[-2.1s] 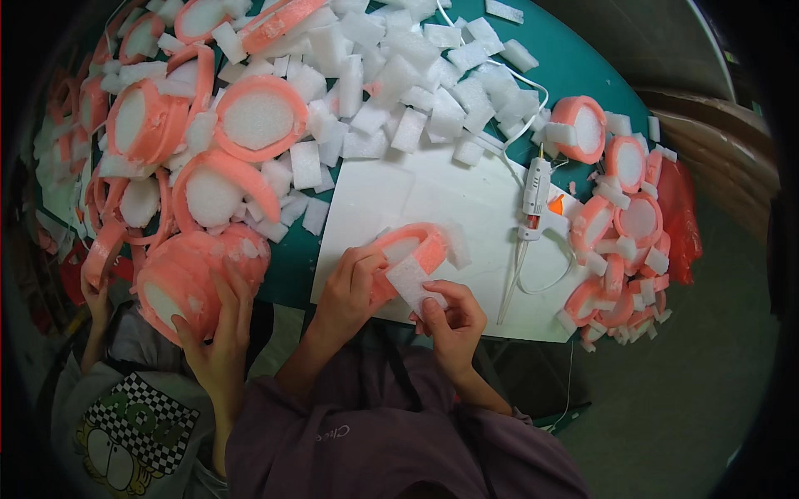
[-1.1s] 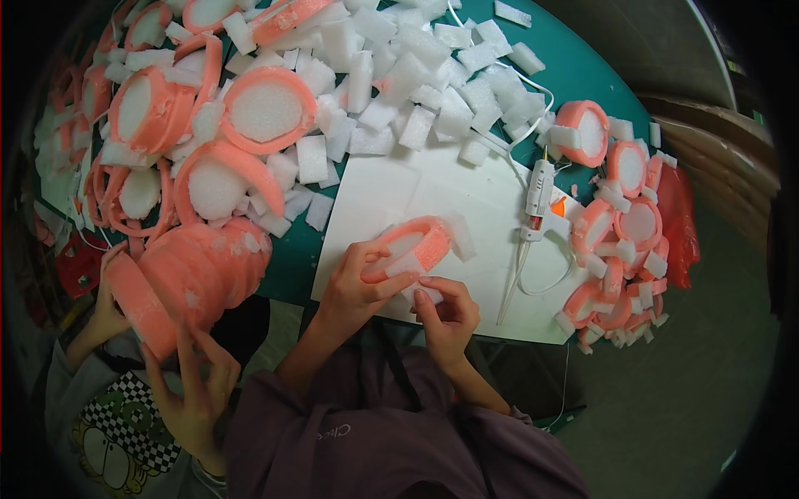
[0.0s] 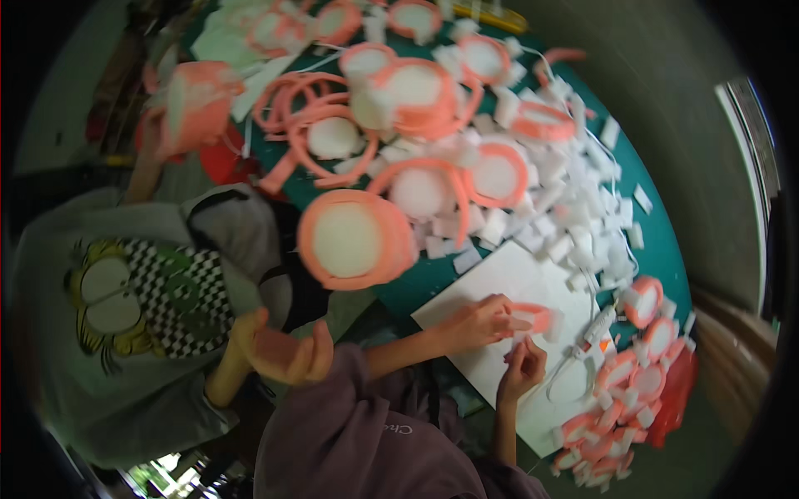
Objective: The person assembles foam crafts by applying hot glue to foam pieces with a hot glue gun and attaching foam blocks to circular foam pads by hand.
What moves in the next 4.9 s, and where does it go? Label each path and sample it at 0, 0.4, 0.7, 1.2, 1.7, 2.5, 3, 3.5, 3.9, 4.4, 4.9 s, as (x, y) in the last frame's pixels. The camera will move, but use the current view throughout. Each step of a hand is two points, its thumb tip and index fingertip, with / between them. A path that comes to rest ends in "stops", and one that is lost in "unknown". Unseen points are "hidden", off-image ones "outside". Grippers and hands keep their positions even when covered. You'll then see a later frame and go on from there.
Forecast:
left hand: (503, 337)/(523, 326) (514, 330)/(532, 324) (525, 323)/(544, 319) (524, 320)/(545, 317) (522, 334)/(536, 326) (524, 320)/(540, 309) (519, 309)/(538, 298) (527, 322)/(546, 315) (525, 318)/(543, 308) (521, 315)/(534, 306) (504, 314)/(518, 302)
right hand: (521, 345)/(525, 339) (532, 339)/(535, 332) (536, 329)/(551, 318) (514, 326)/(524, 312) (499, 332)/(522, 318) (506, 279)/(512, 277) (492, 271)/(496, 267) (526, 303)/(528, 302) (524, 308)/(524, 305) (515, 341)/(533, 324) (496, 335)/(515, 319)

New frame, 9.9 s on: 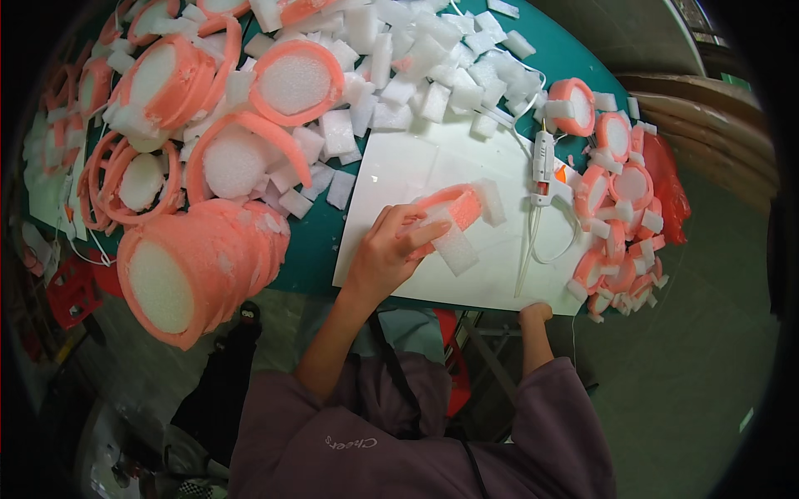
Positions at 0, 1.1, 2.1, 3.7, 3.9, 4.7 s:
left hand: (424, 244)/(441, 221) (421, 250)/(444, 231) (428, 258)/(447, 237) stops

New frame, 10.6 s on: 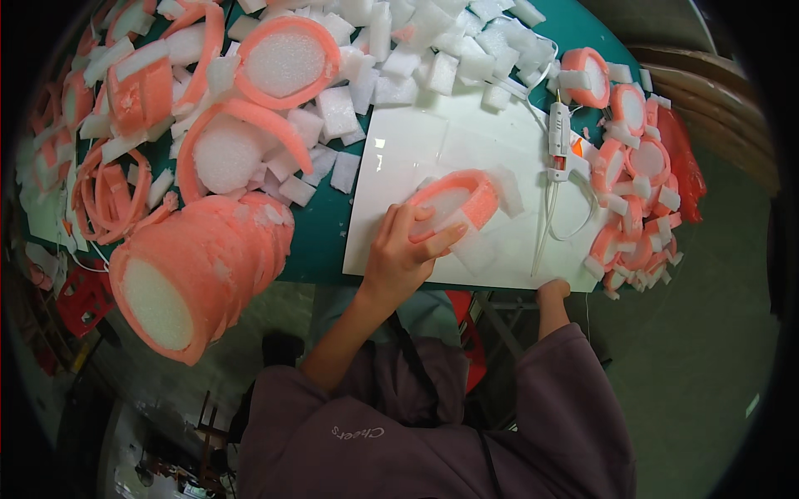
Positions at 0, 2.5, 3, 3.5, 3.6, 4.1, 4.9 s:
left hand: (429, 243)/(456, 224) (460, 258)/(460, 231) (434, 253)/(457, 234) (427, 248)/(450, 231) (426, 246)/(450, 230) (429, 246)/(454, 227) (435, 249)/(462, 231)

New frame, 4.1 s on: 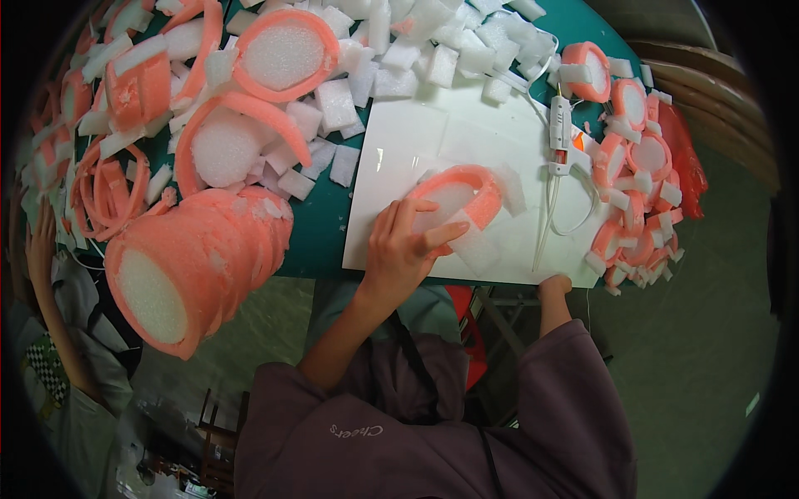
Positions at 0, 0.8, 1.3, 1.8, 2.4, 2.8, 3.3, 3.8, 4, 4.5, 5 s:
pink foam ring with white pad: (452, 202) (449, 201) (438, 195) (508, 229) (339, 17) outside outside stops
white foam block: (472, 243) (469, 243) (417, 280) hidden hidden hidden hidden hidden hidden hidden hidden
left hand: (430, 240)/(454, 220) (436, 243)/(463, 224) (425, 224)/(381, 156) (487, 251)/(433, 156) (358, 69)/(294, 45) outside/(190, 5) (282, 21)/(287, 12) (442, 175)/(441, 175) (475, 218)/(461, 224) (492, 212)/(471, 235) (498, 216)/(491, 233)
right hand: (561, 283)/(555, 277) (560, 282)/(553, 276) (558, 285)/(546, 280) (541, 266)/(533, 259) (530, 188)/(517, 189) (528, 177)/(518, 180) (506, 218)/(499, 219) (508, 266)/(499, 269) (559, 279)/(548, 284) (653, 232)/(668, 233) (641, 219)/(666, 199)

